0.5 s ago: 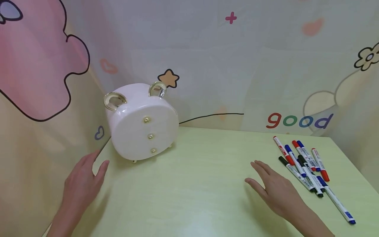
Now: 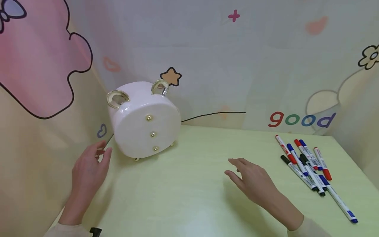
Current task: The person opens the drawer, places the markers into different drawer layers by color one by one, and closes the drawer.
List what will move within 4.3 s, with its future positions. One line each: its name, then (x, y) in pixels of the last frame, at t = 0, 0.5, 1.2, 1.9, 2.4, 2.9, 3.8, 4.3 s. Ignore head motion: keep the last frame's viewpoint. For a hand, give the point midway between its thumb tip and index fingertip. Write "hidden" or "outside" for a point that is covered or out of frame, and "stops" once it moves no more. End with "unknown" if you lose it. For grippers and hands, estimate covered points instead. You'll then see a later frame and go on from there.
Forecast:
white bear-eared drawer organizer: (145, 120) (145, 120) (145, 120) (145, 120) (145, 120) (146, 119) (150, 122) (156, 124)
white top drawer with gold knob: (149, 117) (149, 117) (149, 117) (149, 117) (149, 117) (149, 117) (154, 121) (160, 123)
left hand: (115, 143) (115, 129) (110, 111) (112, 100) (117, 98) (118, 97) (122, 101) (129, 104)
right hand: (226, 164) (210, 154) (200, 136) (190, 120) (184, 114) (179, 110) (181, 115) (188, 118)

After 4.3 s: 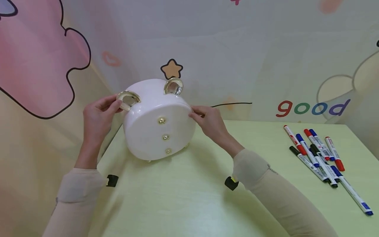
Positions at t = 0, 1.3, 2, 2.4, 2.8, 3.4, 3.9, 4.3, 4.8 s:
white bear-eared drawer organizer: (158, 120) (177, 123) (190, 123) (199, 123) (207, 123) (217, 123) (224, 123) stops
white top drawer with gold knob: (162, 119) (179, 125) (193, 127) (201, 127) (210, 128) (220, 128) (227, 128) stops
left hand: (129, 100) (147, 102) (162, 101) (171, 100) (180, 100) (191, 99) (197, 98) stops
right hand: (191, 112) (210, 120) (225, 124) (233, 125) (243, 127) (253, 127) (260, 128) stops

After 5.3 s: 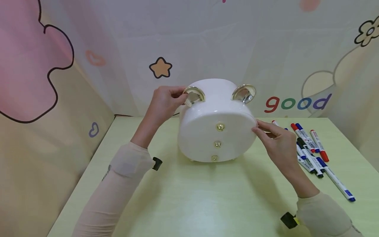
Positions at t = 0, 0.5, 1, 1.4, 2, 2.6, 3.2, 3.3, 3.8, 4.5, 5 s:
white top drawer with gold knob: (220, 125) (220, 125) (220, 125) (220, 125) (220, 125) (220, 123) (220, 126) (220, 127) (222, 131) (223, 137) (223, 141)
right hand: (251, 126) (254, 120) (245, 121) (229, 127) (219, 128) (218, 127) (220, 131) (221, 132) (223, 141) (225, 149) (226, 156)

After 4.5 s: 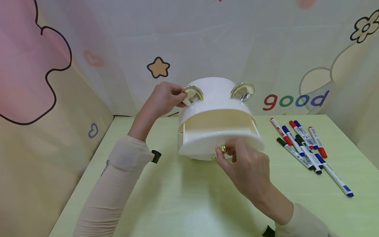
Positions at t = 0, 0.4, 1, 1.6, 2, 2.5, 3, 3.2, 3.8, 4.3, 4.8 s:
white top drawer with gold knob: (221, 135) (221, 139) (222, 144) stops
right hand: (223, 148) (224, 155) (226, 162) (225, 170) (225, 171) (224, 171) (233, 170) (241, 168) (267, 163) (292, 157) (302, 147)

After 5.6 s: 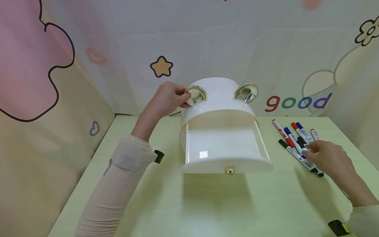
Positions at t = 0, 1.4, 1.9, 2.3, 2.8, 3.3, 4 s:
black-capped whiteboard marker: (297, 155) hidden hidden (296, 145) (301, 136) (305, 120) (287, 107)

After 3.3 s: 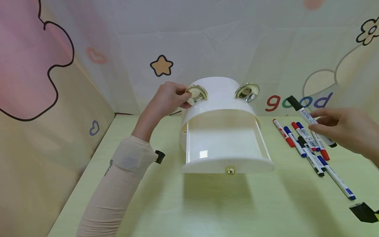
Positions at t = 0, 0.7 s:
black-capped whiteboard marker: (310, 121) (289, 109)
right hand: (304, 123) (287, 114)

